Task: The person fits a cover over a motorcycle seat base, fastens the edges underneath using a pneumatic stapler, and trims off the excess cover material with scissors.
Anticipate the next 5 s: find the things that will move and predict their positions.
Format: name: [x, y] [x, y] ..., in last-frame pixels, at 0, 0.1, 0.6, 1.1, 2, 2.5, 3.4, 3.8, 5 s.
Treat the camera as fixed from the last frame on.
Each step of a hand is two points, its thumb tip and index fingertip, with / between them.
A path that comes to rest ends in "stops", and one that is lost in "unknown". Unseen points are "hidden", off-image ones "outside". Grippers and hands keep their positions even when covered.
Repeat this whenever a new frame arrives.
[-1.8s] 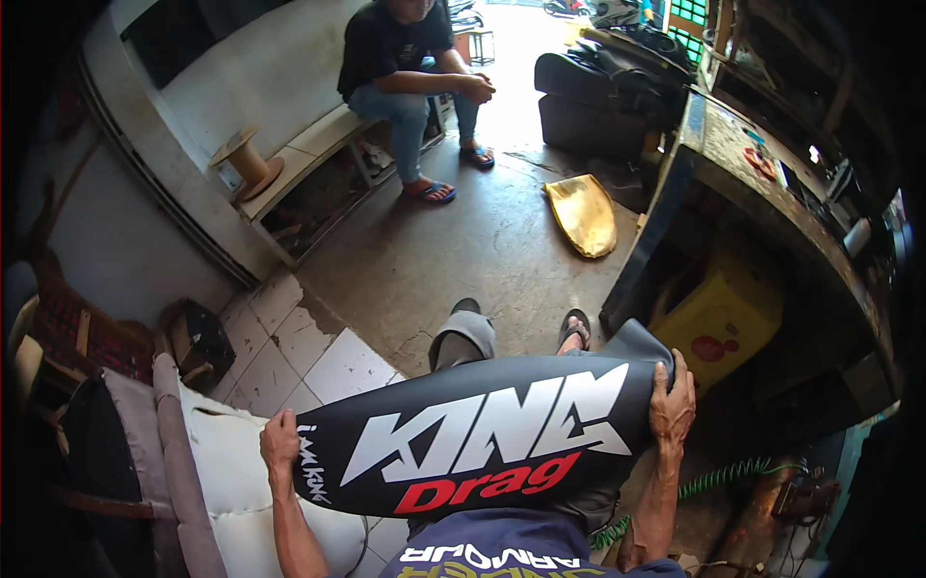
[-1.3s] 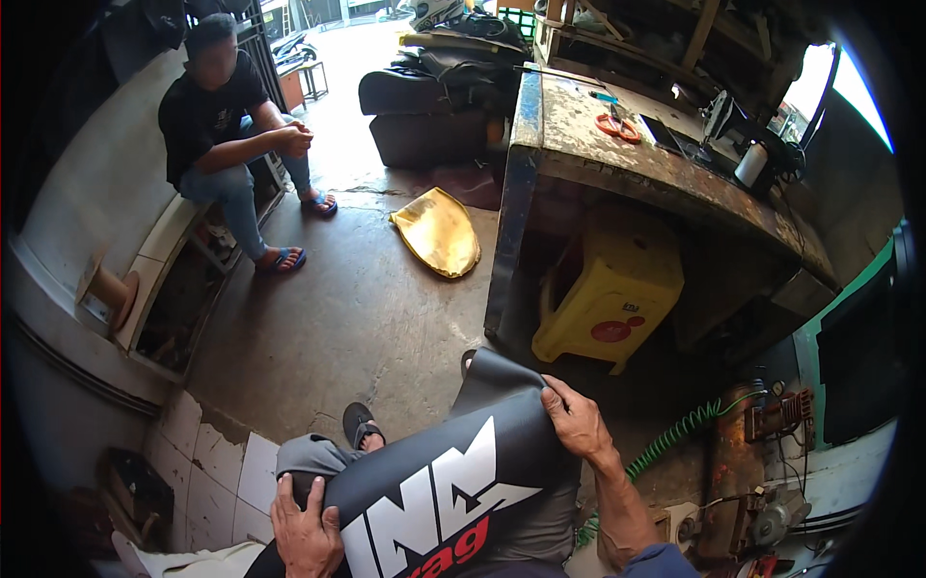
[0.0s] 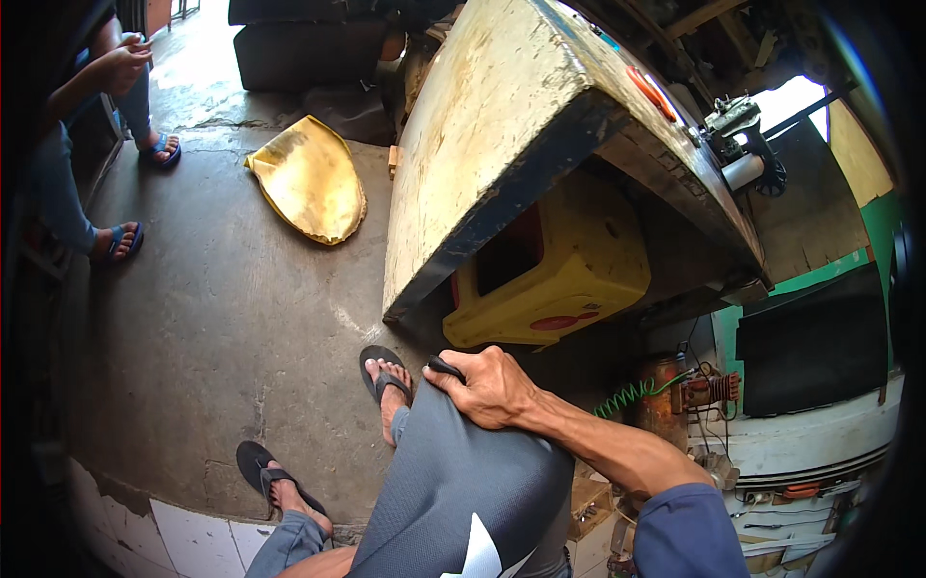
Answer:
motorcycle seat with black printed cover: [463, 513] [464, 512] [462, 529] [482, 524] [478, 548] [483, 557] [475, 563] outside outside
left hand: [431, 425]/[441, 443] [428, 429]/[437, 444] [460, 435]/[427, 454] [510, 449]/[498, 481] [461, 470]/[475, 483] [346, 483]/[357, 485] [484, 499]/[502, 501] [478, 520]/[497, 519] [452, 495]/[459, 485]
right hand: [432, 375]/[448, 379] [423, 375]/[441, 381] [422, 401]/[441, 402] [409, 429]/[424, 426] [401, 493]/[415, 486] [409, 490]/[426, 478] [518, 481]/[525, 490] [567, 514]/[545, 519] outside

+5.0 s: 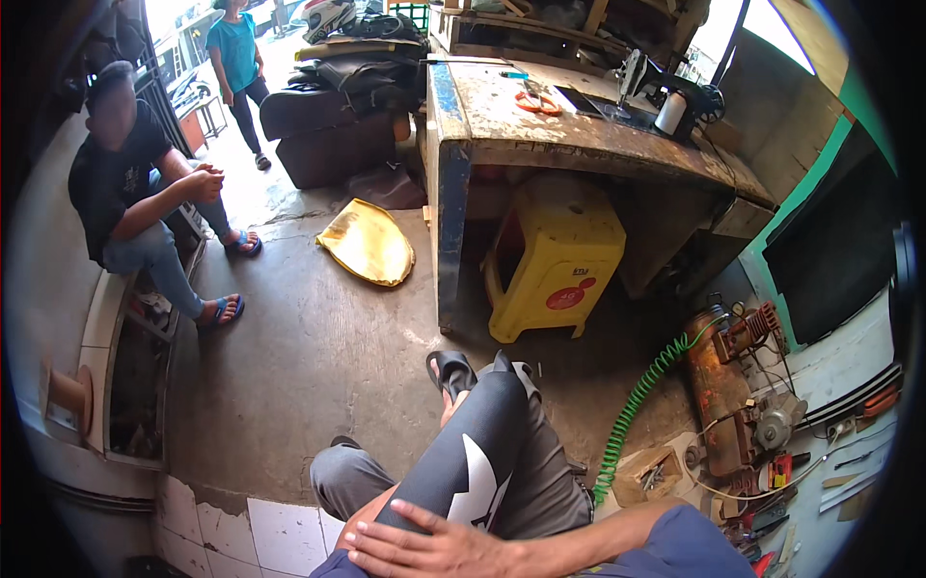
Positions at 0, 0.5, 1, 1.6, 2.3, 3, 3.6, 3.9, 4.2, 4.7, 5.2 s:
motorcycle seat with black printed cover: [449, 484] [457, 471] [443, 512] [450, 494] [445, 517] [430, 523] [420, 533] [420, 533] [413, 533] [416, 533] [421, 533]
blue pneumatic stapler: hidden hidden hidden [572, 473] [533, 475] [567, 438] [554, 435] [553, 444] [552, 444] [545, 449] [548, 460]
left hand: [463, 426]/[471, 421] [480, 417]/[485, 412] [477, 412]/[478, 404] [470, 416]/[465, 398] [509, 448]/[501, 430] [519, 442]/[507, 424] [520, 438]/[507, 420] [519, 435]/[507, 418] [519, 426]/[511, 418] stops
right hand: [406, 560]/[384, 536] [393, 540]/[375, 486] [432, 380]/[440, 341] [465, 495]/[465, 454] [532, 494]/[535, 470] [574, 453]/[576, 448] [570, 450]/[576, 446] [564, 457]/[571, 448] [566, 456]/[576, 448] [567, 463]/[575, 456] [566, 472]/[577, 463]

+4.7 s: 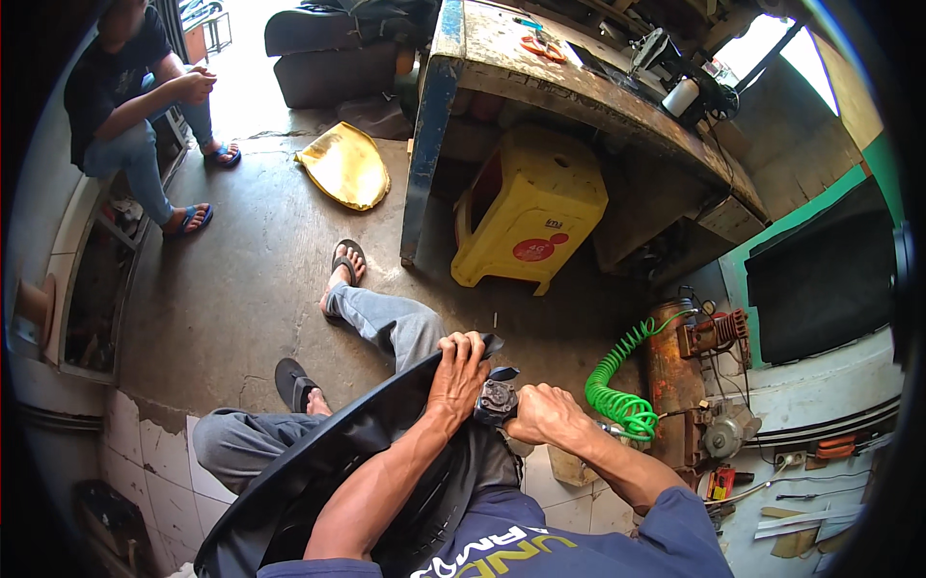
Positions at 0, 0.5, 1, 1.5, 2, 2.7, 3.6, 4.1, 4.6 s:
motorcycle seat with black printed cover: [347, 465] [353, 466] [355, 459] [366, 455] [372, 452] [363, 453] [360, 455] [362, 456] [356, 463]
blue pneumatic stapler: [498, 400] [498, 413] [534, 417] [524, 385] [514, 375] [493, 373] [495, 371] [509, 393] [483, 388]
left hand: [474, 370]/[471, 361] [473, 367]/[468, 355] [467, 391]/[485, 357] [451, 409]/[465, 394] [452, 406]/[469, 390] [450, 406]/[460, 389] [449, 412]/[468, 403] [446, 414]/[467, 399] [459, 414]/[462, 401]
right hand: [517, 421]/[528, 416] [514, 430]/[528, 423] [534, 437]/[537, 426] [526, 411]/[525, 395] [528, 389]/[521, 378] [516, 381]/[508, 372] [513, 382]/[515, 376] [517, 407]/[510, 392] [510, 399]/[517, 392]

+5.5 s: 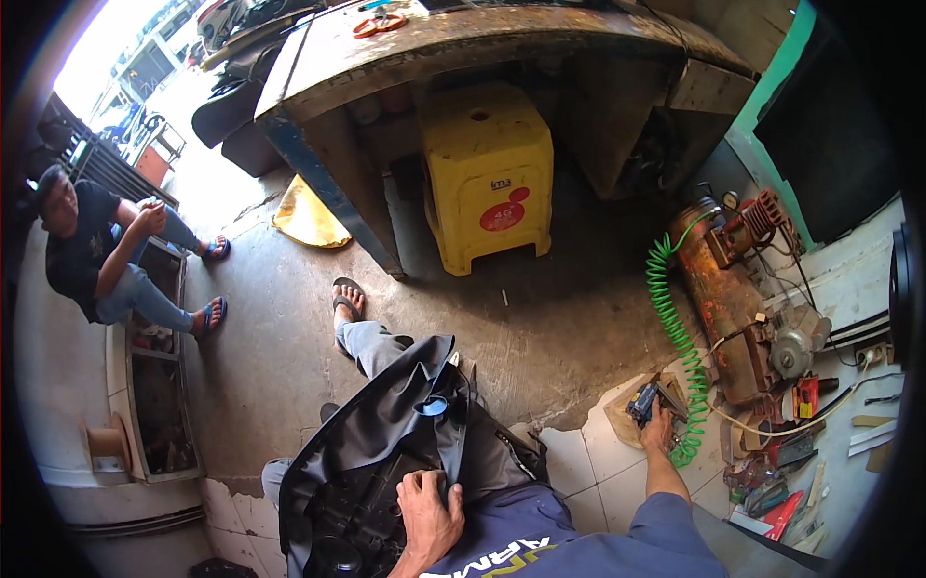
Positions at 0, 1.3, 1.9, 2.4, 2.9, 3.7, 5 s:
motorcycle seat with black printed cover: [373, 477] [371, 483] [382, 456] [366, 438] [374, 427] [407, 420] [391, 477]
blue pneumatic stapler: [647, 403] [651, 404] [651, 404] [651, 404] [651, 404] [651, 404] [531, 449]
left hand: [455, 488]/[440, 473] [454, 495]/[440, 496] [360, 383]/[381, 372] [352, 392]/[365, 377] [342, 386]/[357, 371] [409, 403]/[415, 402] [489, 431]/[476, 429]
right hand: [643, 428]/[657, 397] [449, 395]/[440, 357] [387, 283]/[386, 271] [349, 383]/[370, 314] [352, 333]/[370, 299] [436, 439]/[420, 418] [533, 474]/[542, 459]

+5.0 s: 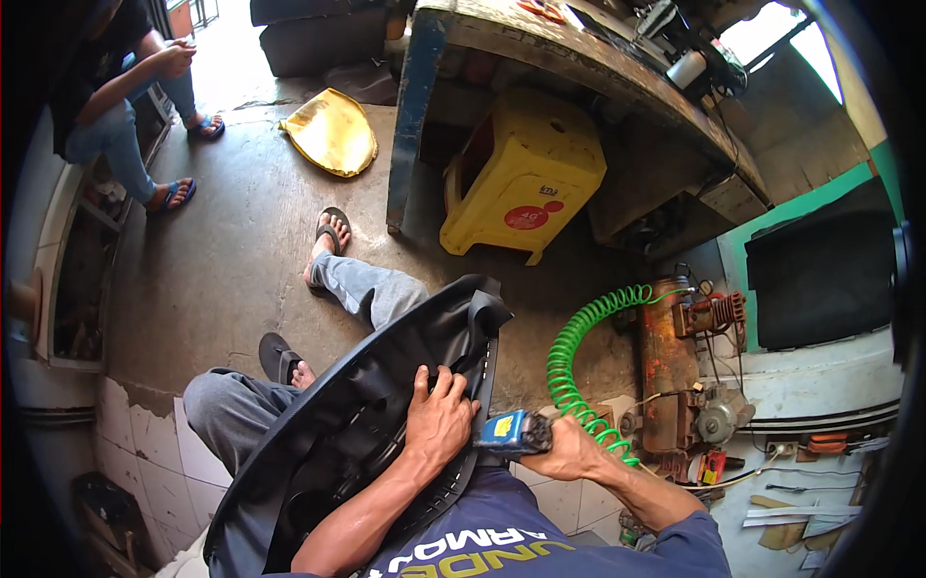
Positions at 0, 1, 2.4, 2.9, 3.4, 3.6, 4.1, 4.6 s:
blue pneumatic stapler: [514, 433] [502, 439] [513, 402] [507, 400] [501, 393] [498, 399] [508, 385] [525, 366]
right hand: [524, 456]/[528, 444] [513, 459]/[527, 451] [524, 426]/[538, 417] [519, 420]/[536, 412] [519, 414]/[530, 407] [517, 414]/[532, 408] [522, 403]/[536, 396] [534, 392]/[546, 385]

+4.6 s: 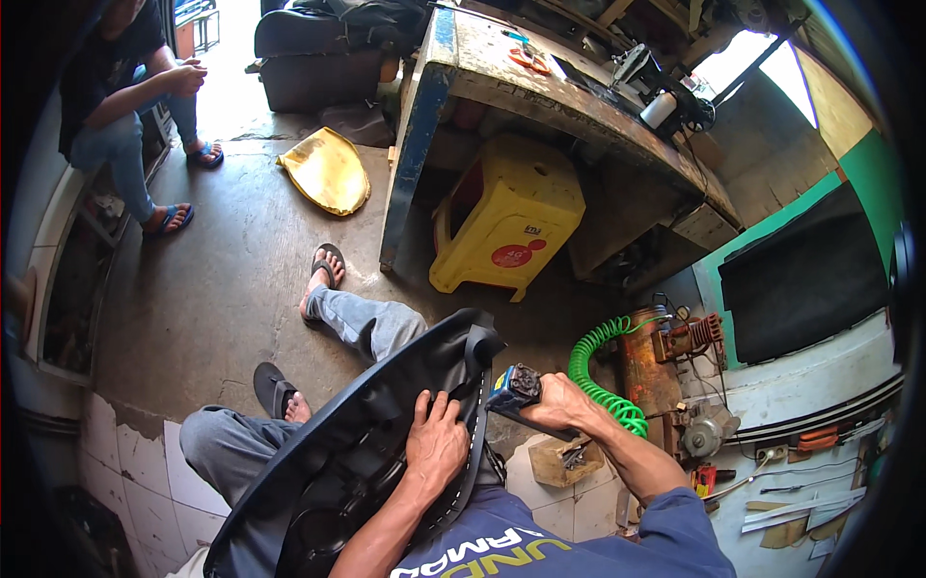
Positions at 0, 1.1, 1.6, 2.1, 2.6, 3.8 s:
motorcycle seat with black printed cover: [362, 455] [363, 445] [372, 421] [360, 410] [347, 420] [369, 428]
blue pneumatic stapler: [515, 389] [571, 443] [549, 458] [557, 455] stops
small dark metal cutting tool: hidden hidden [423, 401] [423, 401] [413, 396] [465, 415]
left hand: [463, 434]/[454, 431] [437, 447]/[430, 427] [429, 502]/[430, 464] [429, 495]/[422, 459] [440, 484]/[421, 462] [453, 455]/[450, 430]
right hand: [525, 411]/[535, 406] [569, 458]/[579, 432] [544, 476]/[552, 452] [423, 408]/[419, 405] [400, 409]/[416, 402] [473, 418]/[481, 423]

